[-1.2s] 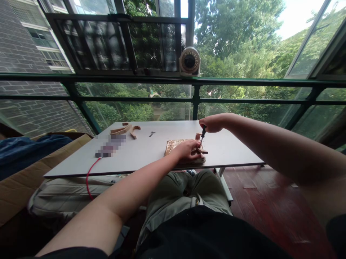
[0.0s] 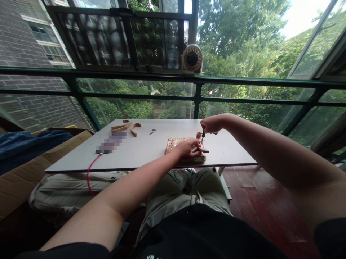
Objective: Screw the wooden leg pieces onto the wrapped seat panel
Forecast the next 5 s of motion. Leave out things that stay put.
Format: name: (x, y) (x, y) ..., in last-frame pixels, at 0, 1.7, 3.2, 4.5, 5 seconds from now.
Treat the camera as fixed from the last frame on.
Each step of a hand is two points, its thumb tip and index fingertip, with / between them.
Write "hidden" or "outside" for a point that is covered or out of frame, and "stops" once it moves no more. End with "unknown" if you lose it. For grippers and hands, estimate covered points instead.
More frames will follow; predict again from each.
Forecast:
left hand: (199, 153)/(202, 145) (200, 153)/(200, 148) (200, 153)/(201, 146) (211, 136)/(206, 133) (209, 136)/(206, 133)
right hand: (205, 137)/(206, 134) (204, 136)/(215, 135) (201, 138)/(212, 135) unknown

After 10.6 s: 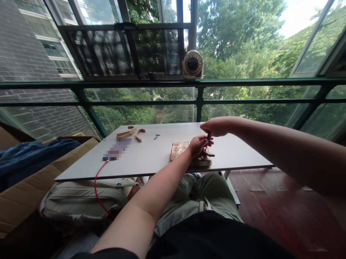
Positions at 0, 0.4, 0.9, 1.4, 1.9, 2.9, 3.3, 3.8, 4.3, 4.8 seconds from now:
right hand: (213, 135)/(209, 135) (210, 133)/(212, 131) (209, 133)/(211, 133) (215, 132)/(208, 133) (211, 132)/(209, 132) (212, 131)/(208, 131) (209, 133)/(214, 132) (208, 132)/(214, 132) (209, 133)/(219, 135) (213, 134)/(210, 131)

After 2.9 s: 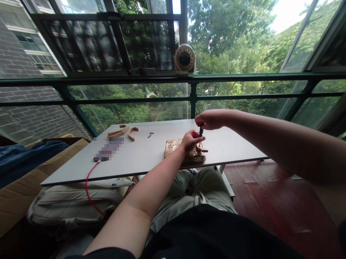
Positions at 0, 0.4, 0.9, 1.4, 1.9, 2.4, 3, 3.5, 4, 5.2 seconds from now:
right hand: (205, 127)/(201, 127) (202, 129)/(207, 128) (200, 128)/(207, 128) (202, 129)/(212, 131) (206, 130)/(203, 128) (202, 129)/(214, 132) (207, 128)/(208, 129) (207, 130)/(202, 126) (208, 127)/(206, 127) (207, 130)/(211, 129)

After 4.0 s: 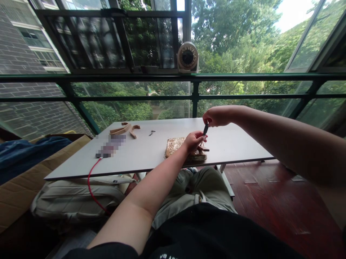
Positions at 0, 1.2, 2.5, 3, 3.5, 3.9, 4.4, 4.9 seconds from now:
right hand: (211, 126)/(208, 126) (209, 129)/(213, 129) (212, 130)/(214, 130) (207, 131)/(219, 132) (208, 132)/(209, 129) (210, 131)/(215, 131) (207, 131)/(217, 132) (205, 132)/(212, 132)

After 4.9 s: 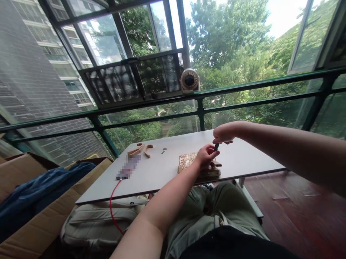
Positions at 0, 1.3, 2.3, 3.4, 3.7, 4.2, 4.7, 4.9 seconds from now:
right hand: (215, 145)/(223, 145) (217, 147)/(218, 143) (214, 144)/(226, 145) (214, 144)/(224, 144) (221, 142)/(216, 142) (220, 143)/(219, 144) (216, 145)/(223, 145) (213, 145)/(225, 145)

